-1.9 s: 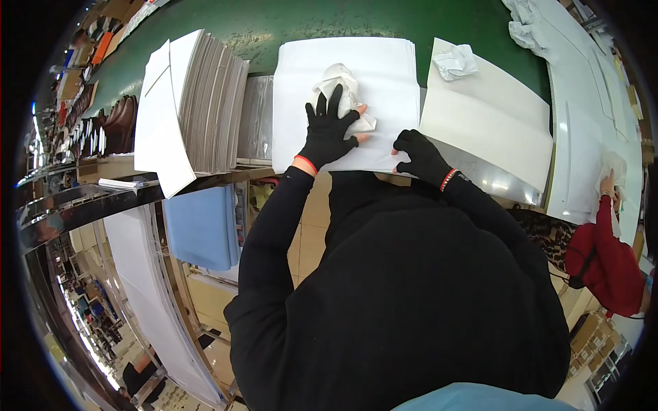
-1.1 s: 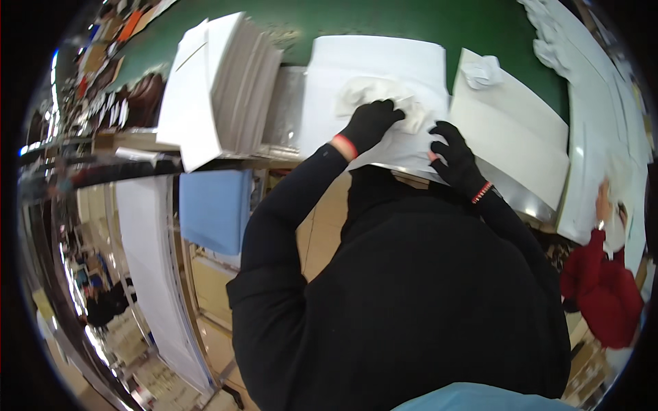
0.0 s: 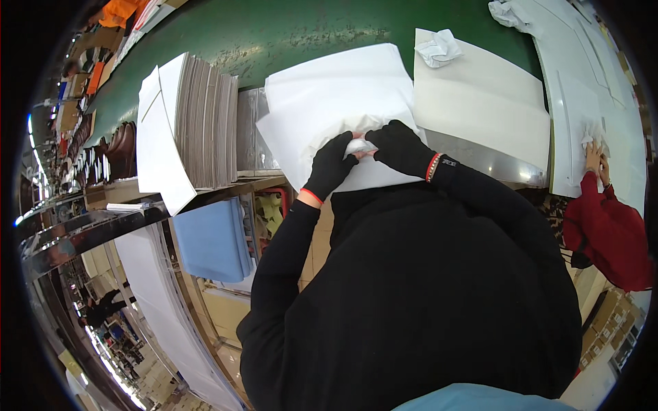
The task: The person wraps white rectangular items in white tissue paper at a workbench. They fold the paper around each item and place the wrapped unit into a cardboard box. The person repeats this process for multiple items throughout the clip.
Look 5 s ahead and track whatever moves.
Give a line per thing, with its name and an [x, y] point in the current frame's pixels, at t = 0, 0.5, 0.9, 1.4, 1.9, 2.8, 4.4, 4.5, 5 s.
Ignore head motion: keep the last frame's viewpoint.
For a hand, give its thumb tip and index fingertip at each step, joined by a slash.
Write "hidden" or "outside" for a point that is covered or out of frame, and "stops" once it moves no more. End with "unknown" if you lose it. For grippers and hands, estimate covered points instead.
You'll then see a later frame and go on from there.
white tissue paper sheet: [358, 146] [358, 136] [355, 112] [365, 113] [407, 93] [381, 139] [391, 132] [388, 117] [393, 121]
left hand: [365, 156]/[357, 135] [361, 142]/[352, 115] [345, 112]/[338, 106] [345, 117]/[345, 114] [332, 97]/[308, 69] [363, 107]/[356, 91] [384, 141]/[373, 118] [392, 138]/[368, 100] [404, 146]/[387, 125]
right hand: [377, 158]/[371, 142] [373, 145]/[358, 114] [375, 137]/[376, 118] [354, 117]/[357, 116] [400, 116]/[401, 93] [404, 180]/[393, 147] [418, 123]/[398, 108] [400, 144]/[400, 95] [399, 152]/[398, 107]

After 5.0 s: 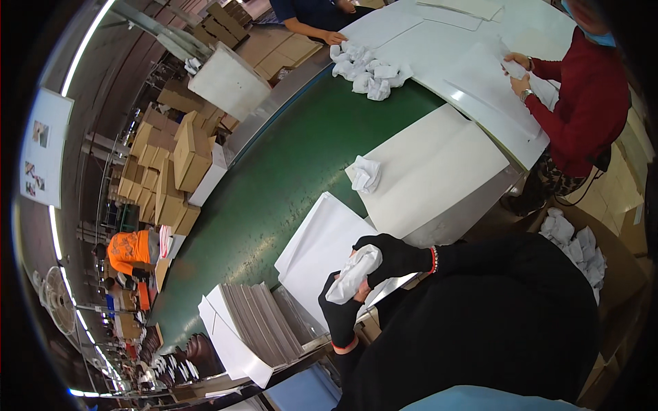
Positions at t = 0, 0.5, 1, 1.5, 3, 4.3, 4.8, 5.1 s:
white tissue paper sheet: [354, 273] [345, 274] [350, 288] [345, 293] [359, 298] [348, 303] stops
left hand: [369, 283]/[354, 276] [344, 286]/[316, 272] [323, 298]/[316, 289] [304, 302]/[321, 297] [339, 301]/[341, 272] [320, 306]/[339, 286] stops
right hand: [368, 289]/[352, 261] [355, 286]/[347, 258] [357, 313]/[341, 286] [354, 318]/[339, 294] [351, 295]/[322, 253] [412, 196]/[415, 190] [426, 184]/[430, 180] [427, 175]/[433, 170]

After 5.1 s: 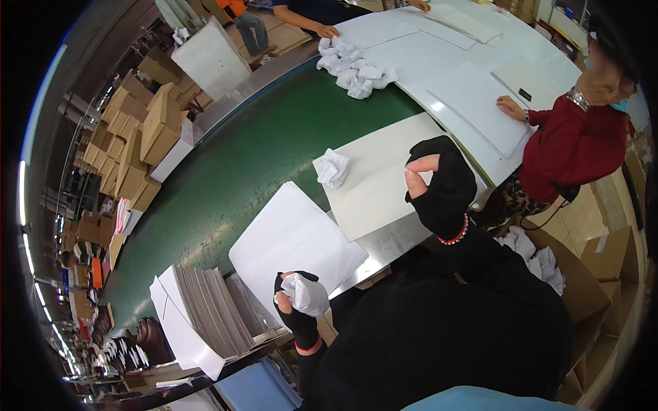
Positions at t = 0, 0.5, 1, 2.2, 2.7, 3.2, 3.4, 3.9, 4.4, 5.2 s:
white tissue paper sheet: [306, 295] [306, 292] [306, 293] [307, 292] [308, 288] [322, 277] [316, 268] [389, 241] hidden hidden
left hand: [275, 295]/[299, 279] [275, 290]/[297, 274] [273, 291]/[299, 276] [275, 289]/[299, 274] [275, 284]/[300, 269] [290, 271]/[313, 258] [278, 268]/[307, 251] [358, 253]/[345, 225] [292, 274]/[269, 273] [293, 274]/[270, 272]
right hand: [404, 171]/[412, 166] [410, 165]/[412, 164] [469, 124]/[428, 128] [485, 121]/[456, 115] [489, 119]/[464, 118] [490, 168]/[470, 193] [455, 181]/[421, 183] [394, 264]/[381, 221] [531, 211]/[548, 196] [525, 138]/[544, 127]

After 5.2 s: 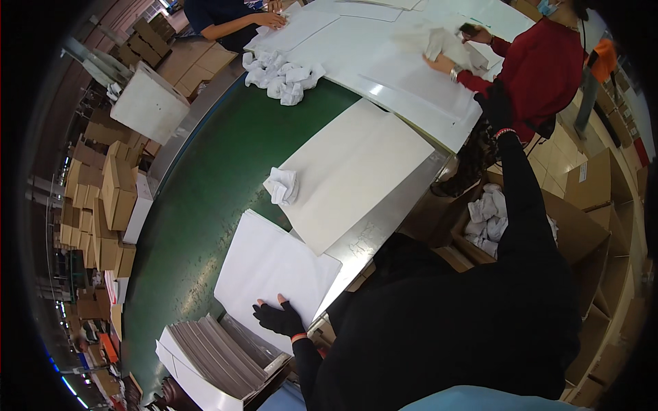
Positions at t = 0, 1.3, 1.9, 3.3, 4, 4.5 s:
right hand: [475, 95]/[493, 77] [409, 158]/[419, 139] [409, 156]/[420, 138] [425, 54]/[441, 27] [385, 176]/[390, 148] [389, 176]/[395, 148]

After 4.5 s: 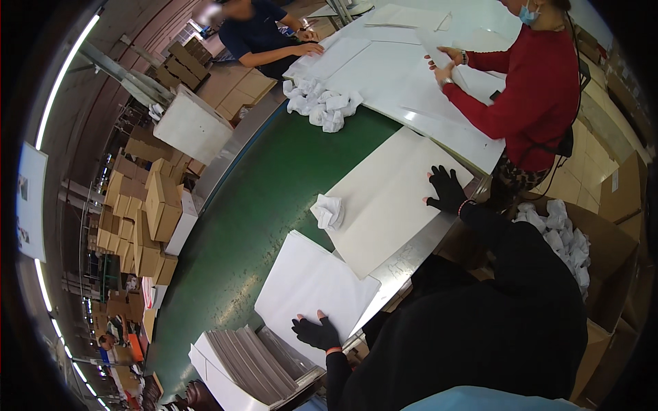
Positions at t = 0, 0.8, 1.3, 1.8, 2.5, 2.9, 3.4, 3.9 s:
right hand: [426, 200]/[431, 172] [433, 119]/[450, 88] [434, 144]/[449, 111] [444, 123]/[452, 111] [457, 107]/[442, 113] [457, 121]/[448, 122] [431, 201]/[437, 177] [433, 198]/[437, 173]

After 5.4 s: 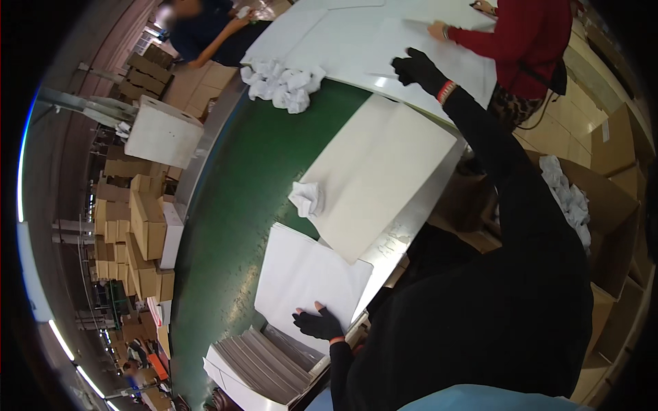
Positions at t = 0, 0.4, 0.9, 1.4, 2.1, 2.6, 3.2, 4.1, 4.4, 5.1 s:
stack of white tissue sheets: [311, 285] [311, 285] [311, 285] [311, 285] [311, 285] [311, 285] [311, 285] [299, 285] [298, 287] [300, 290]
left hand: [317, 305]/[297, 311] [317, 303]/[296, 310] [316, 305]/[297, 312] [316, 305]/[297, 311] [317, 302]/[296, 308] [316, 304]/[297, 311] [317, 302]/[297, 309] [320, 325]/[321, 326] [327, 328]/[324, 329] [327, 320]/[309, 310]
right hand: [391, 58]/[402, 52] [405, 71]/[419, 64] [424, 156]/[427, 134] [425, 156]/[428, 135] [427, 21]/[420, 28] [423, 12]/[416, 13] [377, 112]/[380, 88] [399, 182]/[397, 155] [376, 200]/[365, 186] [339, 212]/[317, 188]

